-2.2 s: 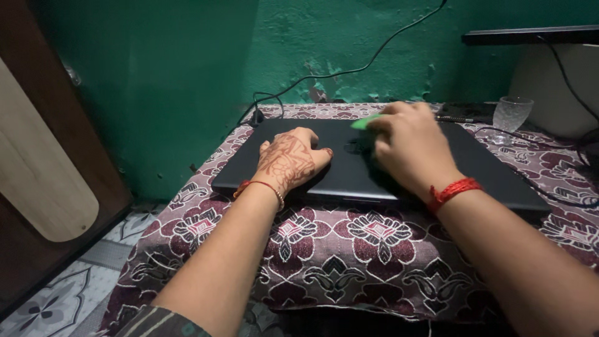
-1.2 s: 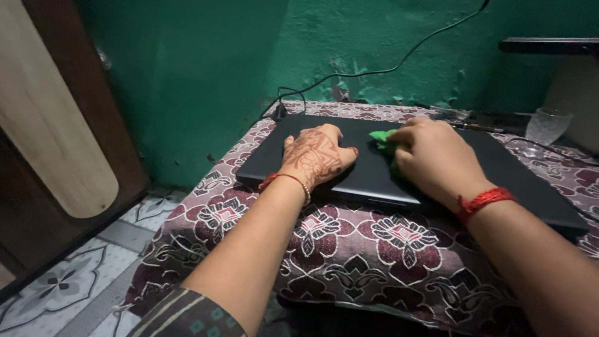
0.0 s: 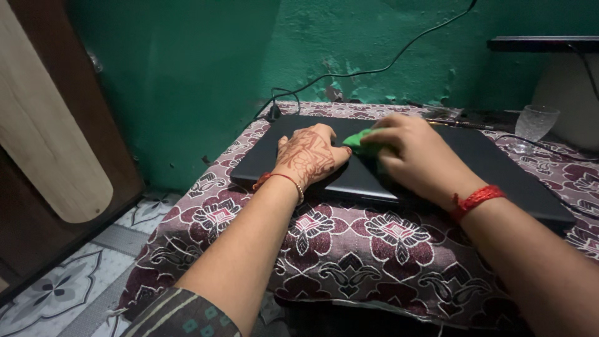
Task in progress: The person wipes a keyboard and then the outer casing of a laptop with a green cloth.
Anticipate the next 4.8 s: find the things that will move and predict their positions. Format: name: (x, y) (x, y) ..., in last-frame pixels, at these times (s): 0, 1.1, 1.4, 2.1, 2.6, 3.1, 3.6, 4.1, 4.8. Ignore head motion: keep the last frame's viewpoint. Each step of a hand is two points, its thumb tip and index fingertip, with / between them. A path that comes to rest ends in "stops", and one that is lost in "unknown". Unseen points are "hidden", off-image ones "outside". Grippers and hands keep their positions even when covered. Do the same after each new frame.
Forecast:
green cloth: (362, 141) (342, 116) (344, 119) (364, 118) (384, 118) (410, 117) (432, 119) (453, 122) (353, 145)
left hand: (350, 151)/(333, 139) (326, 128)/(336, 121) (330, 127)/(337, 117) (331, 126)/(335, 111) (333, 125)/(335, 111) (332, 124)/(335, 111) stops
right hand: (381, 150)/(365, 136) (351, 127)/(344, 118) (358, 131)/(346, 121) (375, 134)/(364, 125) (397, 135)/(385, 125) (420, 140)/(410, 127) (443, 136)/(431, 126) (464, 135)/(463, 131) (358, 125)/(347, 115)

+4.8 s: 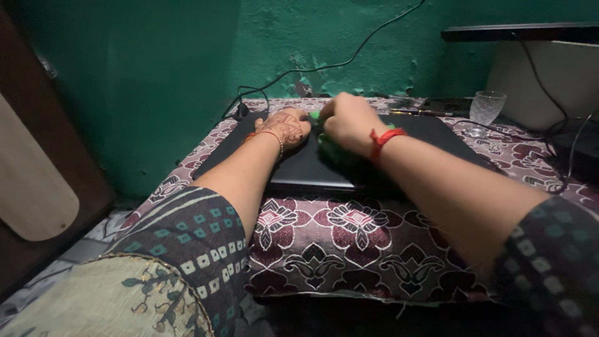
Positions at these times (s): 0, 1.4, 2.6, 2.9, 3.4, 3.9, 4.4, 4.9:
green cloth: (329, 146) (373, 121) (324, 124) (336, 121) (395, 118) (384, 116) (379, 122) (356, 129)
left hand: (304, 126)/(308, 116) (304, 126)/(303, 116) (306, 125)/(303, 115) (314, 128)/(304, 119) (314, 136)/(300, 122) (317, 136)/(302, 120) stops
right hand: (333, 125)/(321, 116) (383, 141)/(377, 137) (338, 133)/(326, 125) (344, 134)/(334, 124) (407, 132)/(394, 123) (404, 127)/(386, 113) (397, 135)/(383, 126) (375, 143)/(358, 133)

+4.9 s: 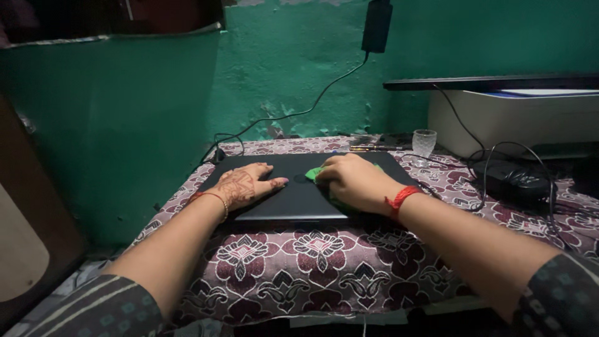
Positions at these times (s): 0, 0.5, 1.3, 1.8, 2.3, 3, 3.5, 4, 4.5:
green cloth: (317, 175) (335, 181) (355, 184) (349, 187) (335, 187) (333, 187) (325, 191) (307, 190) (311, 187)
left hand: (286, 184)/(268, 165) (269, 200)/(259, 180) (266, 202)/(251, 180) stops
right hand: (334, 187)/(320, 178) (358, 193)/(340, 186) (381, 197)/(352, 185) (373, 201)/(344, 189) (359, 198)/(334, 190) (360, 197)/(329, 189) (353, 201)/(324, 195) (334, 198)/(307, 193) (337, 194)/(309, 190)

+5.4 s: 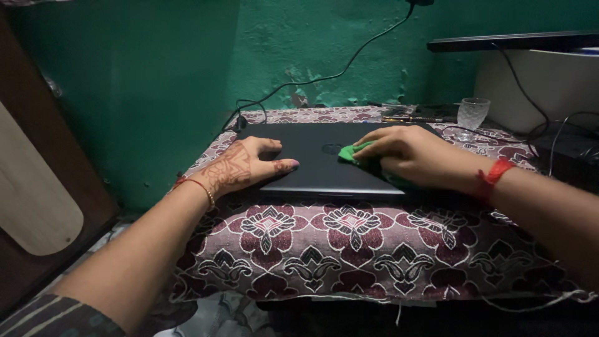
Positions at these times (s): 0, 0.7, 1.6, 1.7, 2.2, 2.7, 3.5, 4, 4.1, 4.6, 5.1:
green cloth: (355, 153) (345, 151) (302, 164) (286, 171) (318, 170) (368, 152) (363, 153) (363, 152) (363, 152) (363, 151) (360, 158)
left hand: (294, 166)/(276, 144) (292, 166)/(274, 144) (278, 134)/(276, 144) (281, 130)/(279, 140) (286, 152)/(282, 150) (323, 186)/(315, 157) (333, 205)/(338, 162) (335, 200)/(342, 162) (338, 200)/(346, 162) (336, 194)/(342, 162) (339, 193)/(343, 165)
right hand: (383, 164)/(349, 157) (372, 160)/(342, 153) (334, 170)/(302, 168) (312, 180)/(288, 175) (339, 183)/(313, 176) (381, 155)/(361, 148) (376, 158)/(358, 151) (376, 159)/(360, 151) (377, 158)/(360, 151) (378, 158)/(360, 150) (364, 162)/(349, 154)

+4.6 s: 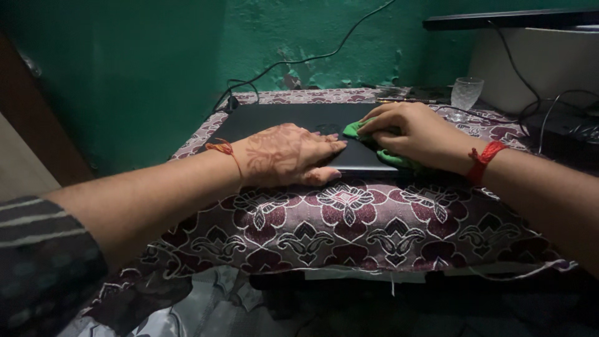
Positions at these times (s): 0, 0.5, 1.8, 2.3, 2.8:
green cloth: (360, 134) (358, 140) (379, 89) (365, 170) (376, 167)
black laptop: (329, 133) (329, 133) (347, 149) (348, 141) (350, 103)
left hand: (333, 176)/(340, 144) (336, 175)/(340, 148) (342, 153)/(325, 144) (346, 137)/(328, 130) (373, 22)/(364, 22)
right hand: (376, 141)/(358, 133) (361, 144)/(346, 136) (392, 97)/(371, 93) (387, 195)/(358, 175) (393, 190)/(366, 166)

